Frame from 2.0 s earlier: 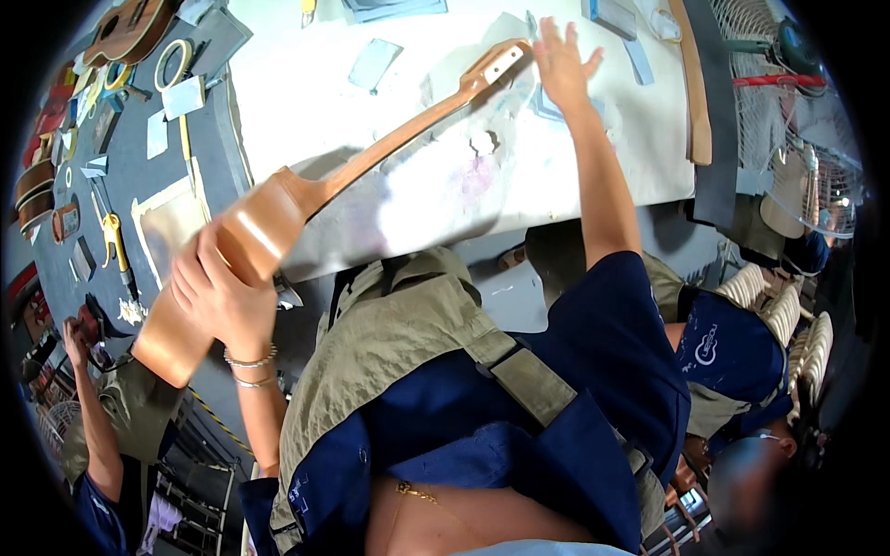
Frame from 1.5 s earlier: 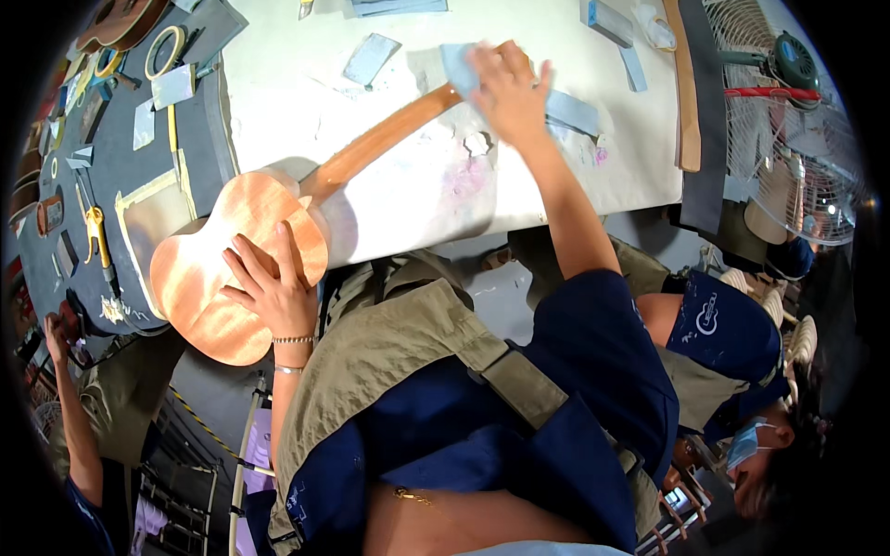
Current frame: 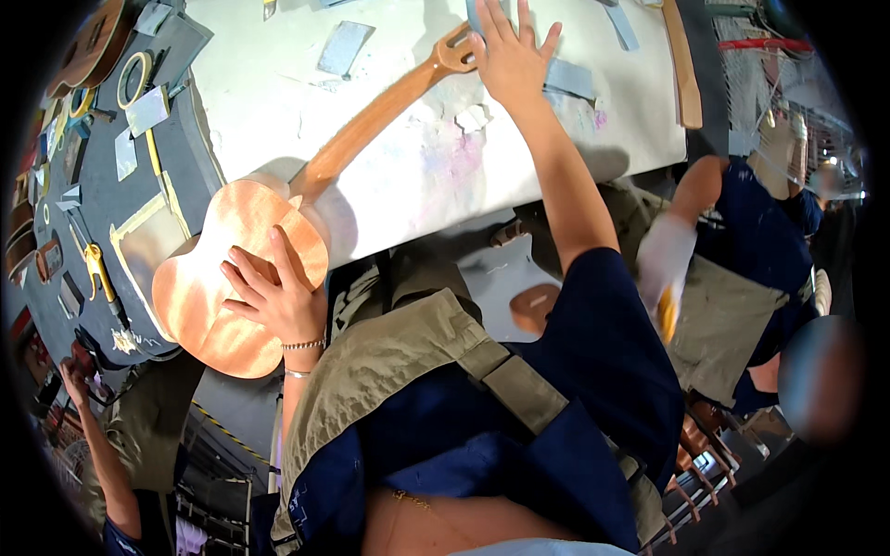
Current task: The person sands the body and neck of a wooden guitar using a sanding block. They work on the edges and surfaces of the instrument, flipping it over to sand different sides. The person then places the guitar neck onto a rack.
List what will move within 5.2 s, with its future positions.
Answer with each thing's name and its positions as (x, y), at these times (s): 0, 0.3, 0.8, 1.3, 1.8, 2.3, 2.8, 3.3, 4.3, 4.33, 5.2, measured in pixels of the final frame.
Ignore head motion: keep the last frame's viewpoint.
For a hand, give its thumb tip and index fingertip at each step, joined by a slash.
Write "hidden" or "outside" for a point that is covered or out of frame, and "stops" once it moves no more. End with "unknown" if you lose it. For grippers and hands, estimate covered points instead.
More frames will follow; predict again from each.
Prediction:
small wooden guitar with slotted headstock: (306, 188) (307, 184) (304, 192) (308, 185) (277, 159) (274, 161) (276, 131) (292, 156) (300, 150) (286, 165) (248, 136)
light blue sanding block: (487, 17) (516, 24) (318, 149) (407, 88) (321, 113) (298, 118) (436, 34) (347, 105) (578, 81) (571, 90) (747, 34)
left hand: (302, 276)/(276, 232) (309, 268)/(273, 229) (313, 267)/(276, 226) (262, 226)/(235, 182) (242, 217)/(191, 164) (250, 219)/(197, 161) (235, 179)/(190, 124) (272, 229)/(217, 181) (342, 123)/(307, 71) (354, 118)/(327, 79) (291, 160)/(278, 123)
right hand: (465, 52)/(474, 17) (486, 52)/(503, 18) (314, 222)/(302, 175) (396, 119)/(395, 84) (314, 157)/(305, 113) (308, 165)/(284, 125) (398, 78)/(413, 30) (338, 153)/(337, 98) (578, 101)/(582, 80) (575, 107)/(576, 85) (771, 128)/(773, 76)

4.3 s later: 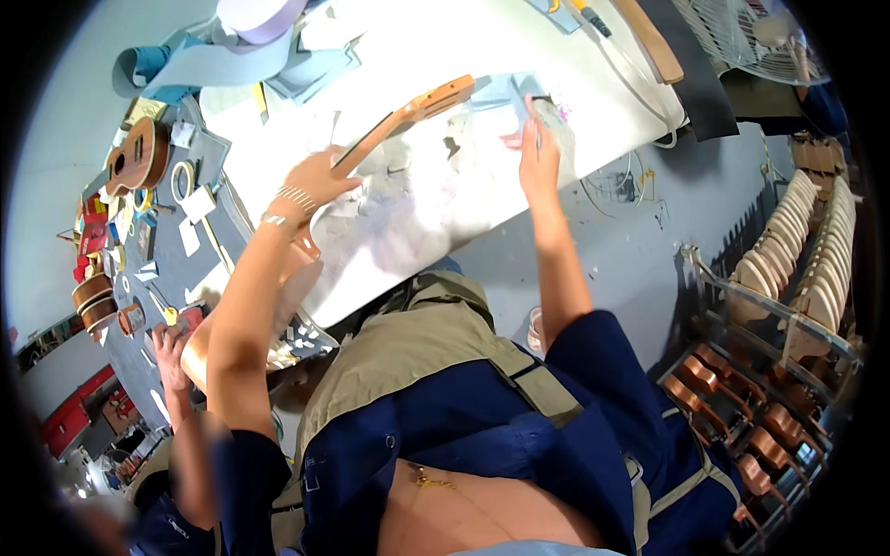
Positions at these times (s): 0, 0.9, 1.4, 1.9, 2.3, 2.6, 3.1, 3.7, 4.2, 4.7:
small wooden guitar with slotted headstock: (303, 229) (241, 215) (229, 231) (299, 326) (340, 365) (349, 366) (345, 370) (343, 355) (338, 374) (317, 417)
light blue sanding block: (527, 103) outside outside (360, 120) (264, 266) (259, 274) (275, 269) (264, 288) (246, 167) (284, 207)
left hand: (344, 185)/(321, 160) (266, 224)/(259, 204) (253, 245)/(250, 210) (300, 330)/(267, 301) (338, 354)/(309, 342) (350, 351)/(316, 341) (340, 351)/(318, 340) (343, 349)/(322, 339) (333, 359)/(315, 349) (330, 395)/(308, 390)
right hand: (529, 118)/(527, 97) (544, 15)/outside (475, 25)/outside (395, 129)/(380, 104) (322, 286)/(286, 276) (309, 290)/(283, 279) (331, 279)/(296, 271) (312, 298)/(283, 288) (293, 188)/(267, 166) (248, 323)/(234, 291)

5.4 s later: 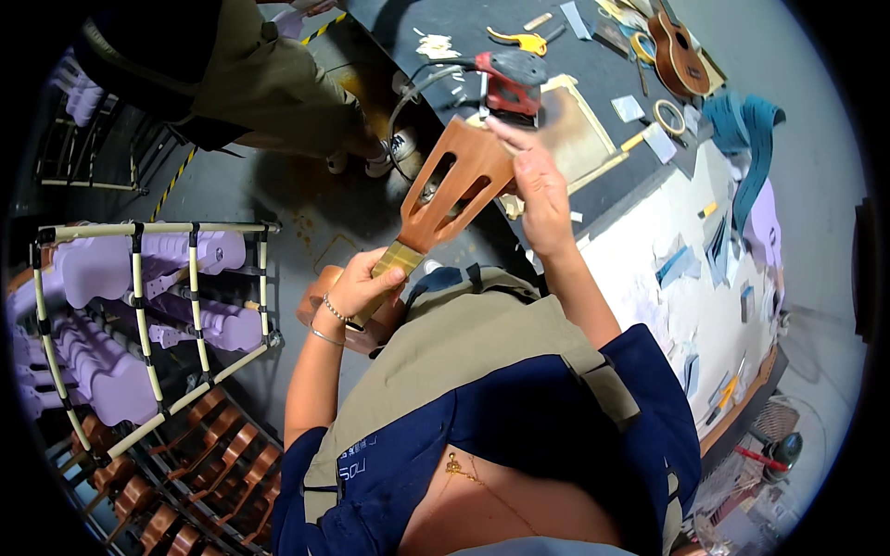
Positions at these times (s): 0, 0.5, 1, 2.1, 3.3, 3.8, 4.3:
small wooden guitar with slotted headstock: (381, 281) (312, 296) (305, 295) (244, 364) (228, 472) (229, 476) (219, 485)
yellow air blow gun: (526, 42) (527, 50) (534, 19) (261, 325) (318, 284) (329, 305) (297, 366)
left hand: (404, 271)/(404, 273) (307, 276)/(316, 282) (284, 275)/(295, 280) (223, 357)/(222, 359) (202, 539)/(202, 536) outside/(204, 553) (196, 518)/(205, 510)
right hand: (518, 154)/(485, 128) (535, 41)/(547, 61) (516, 20)/(516, 25) (252, 357)/(268, 332) (318, 313)/(341, 294) (322, 326)/(345, 303) (299, 392)/(319, 352)

